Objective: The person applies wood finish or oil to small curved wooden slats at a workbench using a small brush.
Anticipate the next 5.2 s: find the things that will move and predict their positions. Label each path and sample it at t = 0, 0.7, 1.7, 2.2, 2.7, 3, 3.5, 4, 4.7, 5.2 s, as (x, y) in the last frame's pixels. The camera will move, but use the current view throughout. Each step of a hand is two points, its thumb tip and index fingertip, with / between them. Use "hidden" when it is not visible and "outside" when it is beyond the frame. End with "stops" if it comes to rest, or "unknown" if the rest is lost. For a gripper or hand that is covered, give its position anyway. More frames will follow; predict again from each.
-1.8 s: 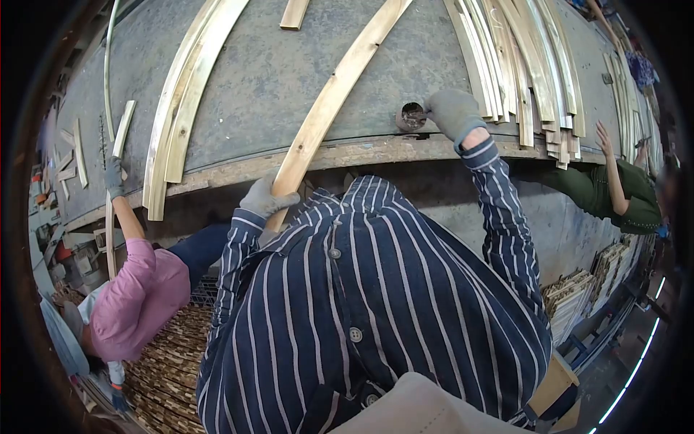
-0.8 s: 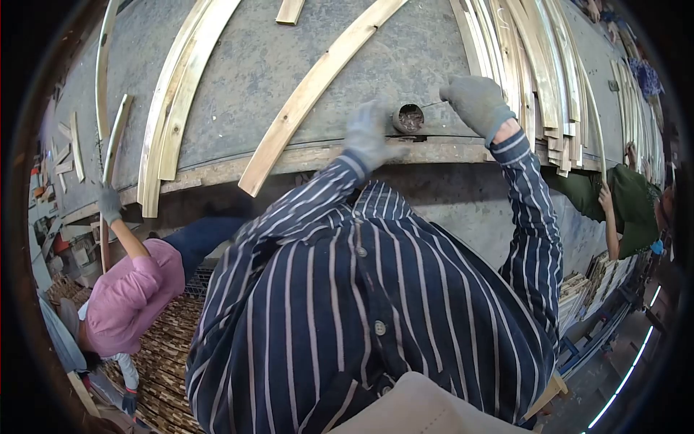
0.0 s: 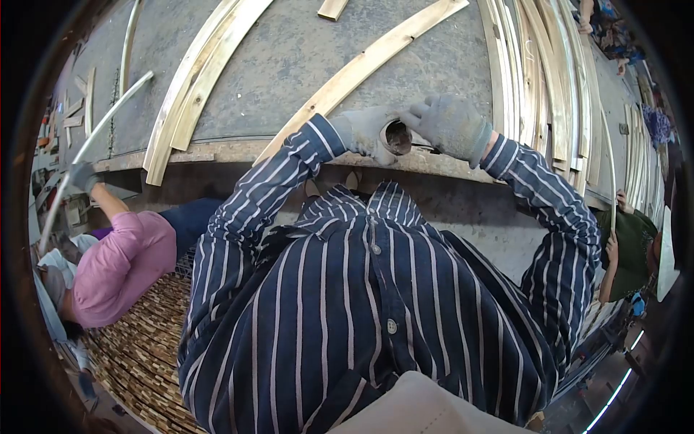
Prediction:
long pale wooden slat with knots: (346, 79) (346, 79) (346, 79) (346, 79) (361, 66) (354, 73) (329, 102) (318, 111) (317, 109) (315, 103)
small round cup of brown filler: (397, 137) (411, 123) (424, 115) stops
thin metal applicator blade: (401, 122) (420, 133) (431, 119) (432, 124) (403, 120) (386, 110) (426, 98) (372, 65) (372, 67) (379, 73)
left hand: (387, 167)/(405, 143) (423, 139)/(417, 106) (419, 127)/(428, 99) (417, 130)/(427, 103) (297, 147)/(276, 121) (289, 164)/(278, 131) (264, 205)/(273, 178) (243, 238)/(252, 204) (240, 233)/(249, 198) (234, 219)/(228, 178)
right hand: (418, 129)/(408, 120) (434, 151)/(433, 140) (443, 123)/(442, 120) (441, 128)/(442, 125) (418, 131)/(415, 128) (397, 120)/(399, 114) (436, 116)/(437, 111) (387, 84)/(379, 70) (385, 89)/(381, 81) (398, 92)/(391, 80)

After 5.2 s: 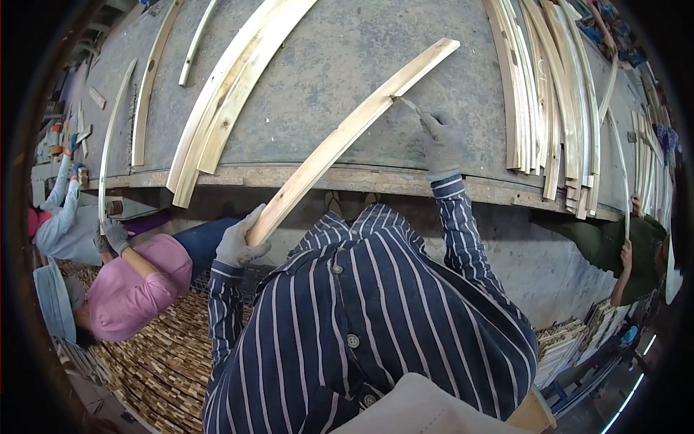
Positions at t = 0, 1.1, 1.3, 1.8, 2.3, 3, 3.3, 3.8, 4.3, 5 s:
thin metal applicator blade: (409, 104) (466, 120) (460, 145) (452, 150) (404, 101) (394, 96) (396, 94) (395, 96) (405, 102) (404, 100)
left hand: (267, 245)/(261, 204) (262, 233)/(257, 195) (263, 233)/(259, 194) (264, 232)/(259, 195) (274, 254)/(281, 218) (269, 253)/(279, 221) (267, 252)/(278, 220) (268, 254)/(278, 220) (267, 243)/(260, 203) (264, 235)/(256, 198)
right hand: (427, 123)/(420, 111) (477, 125)/(476, 122) (470, 148)/(472, 146) (464, 156)/(465, 156) (412, 116)/(413, 106) (407, 120)/(406, 114) (412, 119)/(408, 104) (411, 120)/(407, 109) (425, 122)/(417, 107) (425, 119)/(416, 108)

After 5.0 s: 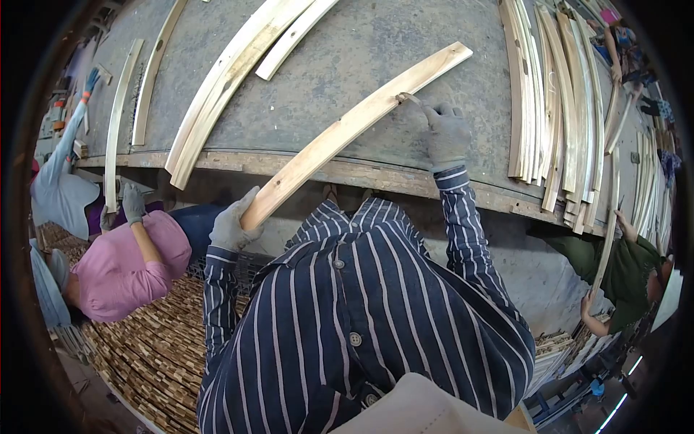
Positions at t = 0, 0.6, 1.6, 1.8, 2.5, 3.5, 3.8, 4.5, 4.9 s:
left hand: (260, 224)/(255, 186) (257, 224)/(252, 183) (261, 244)/(274, 207) (258, 245)/(273, 209) (262, 244)/(273, 208) (262, 238)/(260, 194) (260, 236)/(256, 192) (260, 235)/(260, 192) (264, 244)/(274, 207)
right hand: (432, 120)/(423, 107) (426, 119)/(420, 111) (418, 117)/(418, 100) (416, 116)/(413, 104) (416, 112)/(418, 99) (433, 127)/(428, 115) (432, 118)/(425, 107) (432, 111)/(427, 104) (418, 115)/(416, 103)

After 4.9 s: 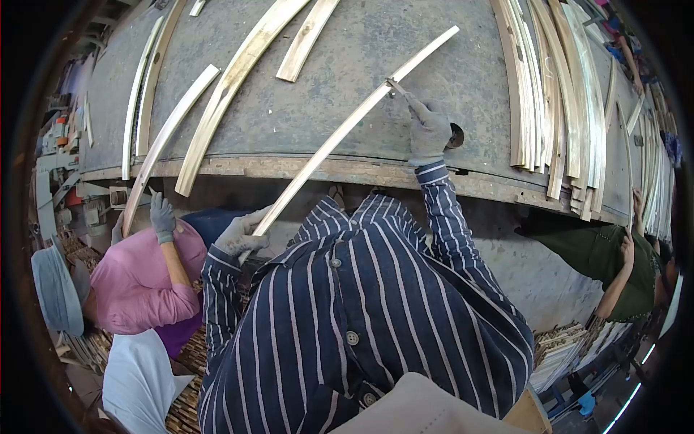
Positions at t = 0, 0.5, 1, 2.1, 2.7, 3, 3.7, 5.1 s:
long pale wooden slat with knots: (348, 125) (348, 124) (343, 124) (373, 108) (392, 98) (395, 91) stops
thin metal applicator blade: (399, 89) (399, 90) (403, 98) (471, 132) (441, 140) (366, 128) (369, 131) (378, 129)
left hand: (266, 245)/(276, 208) (265, 245)/(274, 207) (260, 229)/(255, 187) (300, 218)/(299, 180) (332, 181)/(322, 139) (329, 181)/(317, 133) (329, 180)/(319, 137) (332, 185)/(320, 145)
right hand: (413, 108)/(409, 97) (412, 111)/(411, 99) (425, 115)/(416, 107) (483, 130)/(482, 125) (455, 146)/(455, 146) (388, 141)/(385, 129) (400, 152)/(392, 145) (408, 147)/(396, 135)

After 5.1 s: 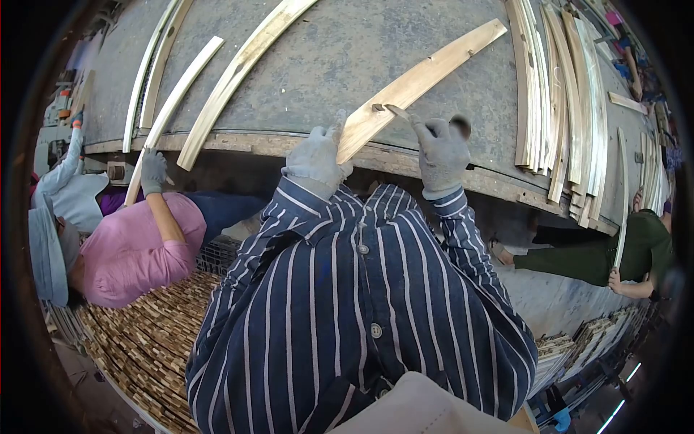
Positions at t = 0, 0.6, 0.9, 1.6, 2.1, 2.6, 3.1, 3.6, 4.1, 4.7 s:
long pale wooden slat with knots: (419, 79) (419, 78) (419, 78) (386, 93) (377, 94) (375, 94) (376, 99) (375, 99) stops
thin metal applicator blade: (397, 112) (391, 118) (381, 125) (424, 89) (395, 83) (399, 97) (407, 94) (402, 90) (405, 88) (390, 102)
left hand: (346, 163)/(337, 123) (346, 160)/(336, 128) (346, 160)/(335, 132) (296, 186)/(297, 135) (275, 190)/(279, 143) (289, 184)/(278, 141) (283, 184)/(276, 154) (281, 183)/(273, 154) (289, 191)/(281, 158) (296, 195)/(285, 165)
right hand: (424, 132)/(414, 120) (411, 135)/(405, 121) (405, 143)/(398, 129) (434, 110)/(434, 97) (406, 106)/(403, 88) (414, 124)/(407, 107) (427, 118)/(420, 106) (423, 107)/(411, 95) (422, 109)/(415, 95) (403, 123)/(400, 109)

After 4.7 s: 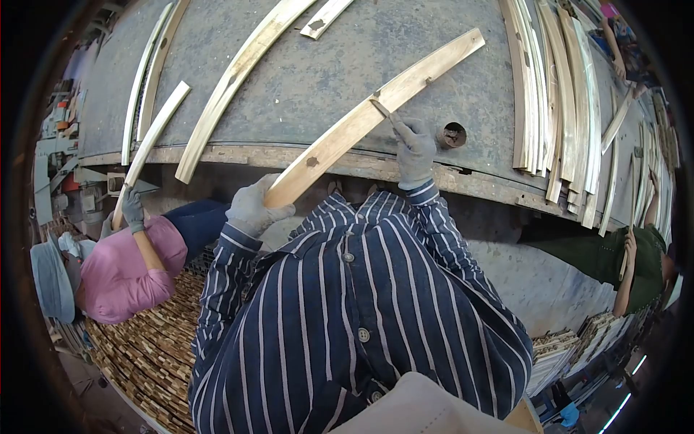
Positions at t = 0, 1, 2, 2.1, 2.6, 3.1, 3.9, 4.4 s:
long pale wooden slat with knots: (367, 114) (346, 108) (319, 136) (314, 141) (310, 144) stops
thin metal applicator blade: (383, 111) (457, 133) (418, 78) (414, 80) (390, 71) stops
left hand: (292, 209)/(280, 179) (243, 213)/(240, 178) (234, 261)/(225, 233) (232, 266)/(222, 240) stops
right hand: (396, 132)/(392, 118) (472, 131)/(472, 129) (426, 87)/(428, 80) (412, 83)/(413, 77) (398, 84)/(398, 81) stops

